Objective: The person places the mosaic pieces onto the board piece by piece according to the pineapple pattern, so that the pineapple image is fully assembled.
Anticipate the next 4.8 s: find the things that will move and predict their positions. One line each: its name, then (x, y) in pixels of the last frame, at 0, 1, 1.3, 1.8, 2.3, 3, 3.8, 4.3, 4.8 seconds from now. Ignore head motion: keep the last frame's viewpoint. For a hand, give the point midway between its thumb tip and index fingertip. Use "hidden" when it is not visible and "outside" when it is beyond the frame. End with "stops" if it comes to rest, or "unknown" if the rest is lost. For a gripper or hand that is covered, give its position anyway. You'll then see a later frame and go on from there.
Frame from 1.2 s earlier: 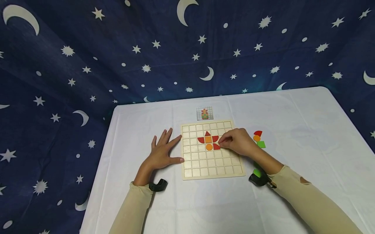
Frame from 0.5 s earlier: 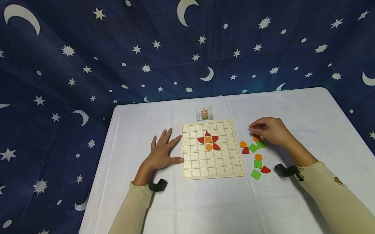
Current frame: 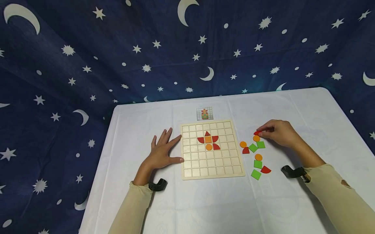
red quarter-circle piece: (257, 133) (227, 134) (212, 141) (202, 148) stops
right hand: (261, 133) (229, 132) (213, 140) (202, 148) (202, 148) (203, 149) (226, 136) (252, 145) (255, 150)

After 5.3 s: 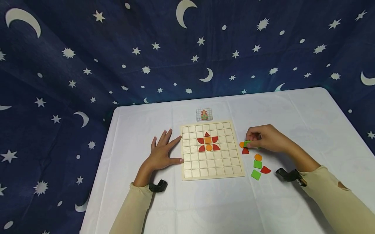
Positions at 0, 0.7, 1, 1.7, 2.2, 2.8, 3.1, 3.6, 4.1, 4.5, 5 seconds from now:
green square piece: (247, 144) (218, 151) (212, 154) stops
orange circle piece: (242, 145) (242, 145) (242, 145) (242, 145) (242, 145) (242, 145) (242, 145) (242, 144) (238, 144) (222, 151) (217, 155)
right hand: (249, 145) (221, 151) (215, 154) (212, 156) (213, 156) (227, 144) (236, 143) (243, 146) (239, 145) (223, 151) (218, 155)

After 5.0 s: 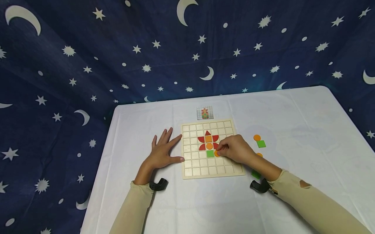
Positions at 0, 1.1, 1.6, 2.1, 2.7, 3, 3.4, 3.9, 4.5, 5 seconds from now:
orange circle piece: (257, 138) (257, 138) (257, 138) (257, 138) (247, 136) (227, 144) (207, 152) (202, 155) stops
right hand: (219, 154) (223, 152) (252, 135) (260, 138) (249, 137) (227, 142) (208, 152) (202, 155) (205, 155) (206, 155)

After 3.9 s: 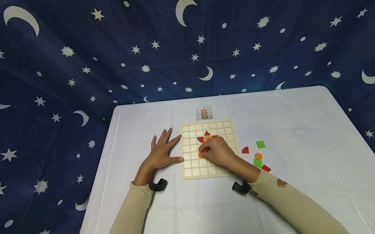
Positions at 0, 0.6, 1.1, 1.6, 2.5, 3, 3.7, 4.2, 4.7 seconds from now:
orange circle piece: (258, 156) (258, 156) (258, 156) (258, 156) (258, 156) (259, 153) (228, 153) (213, 161) (211, 162)
right hand: (202, 155) (204, 155) (206, 155) (231, 145) (260, 158) (261, 155) (229, 153) (215, 161) (212, 163)

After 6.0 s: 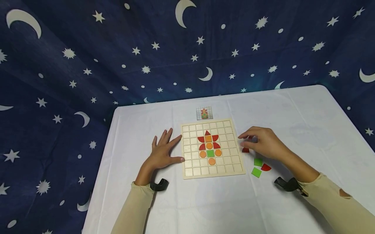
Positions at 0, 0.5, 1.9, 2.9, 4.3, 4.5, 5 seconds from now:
green square piece: (260, 143) (261, 143) (227, 156) (220, 161) stops
green square piece: (258, 162) (258, 162) (258, 162) (258, 162) (258, 162) (257, 161) (251, 153)
right hand: (242, 143) (264, 146) (230, 157) (222, 161) (258, 164) (258, 163) (251, 156)

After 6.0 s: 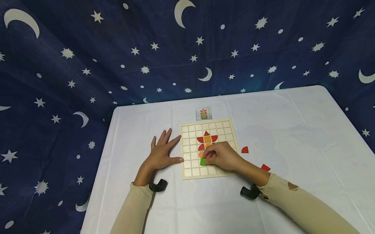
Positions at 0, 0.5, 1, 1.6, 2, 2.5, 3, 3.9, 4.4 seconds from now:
green square piece: (255, 173) (255, 173) (255, 173) (255, 173) (255, 173) (254, 171) (251, 162) (219, 166) (212, 170)
right hand: (206, 163) (204, 164) (206, 164) (215, 153) (241, 166) (256, 174) (254, 163) (221, 167) (215, 171)

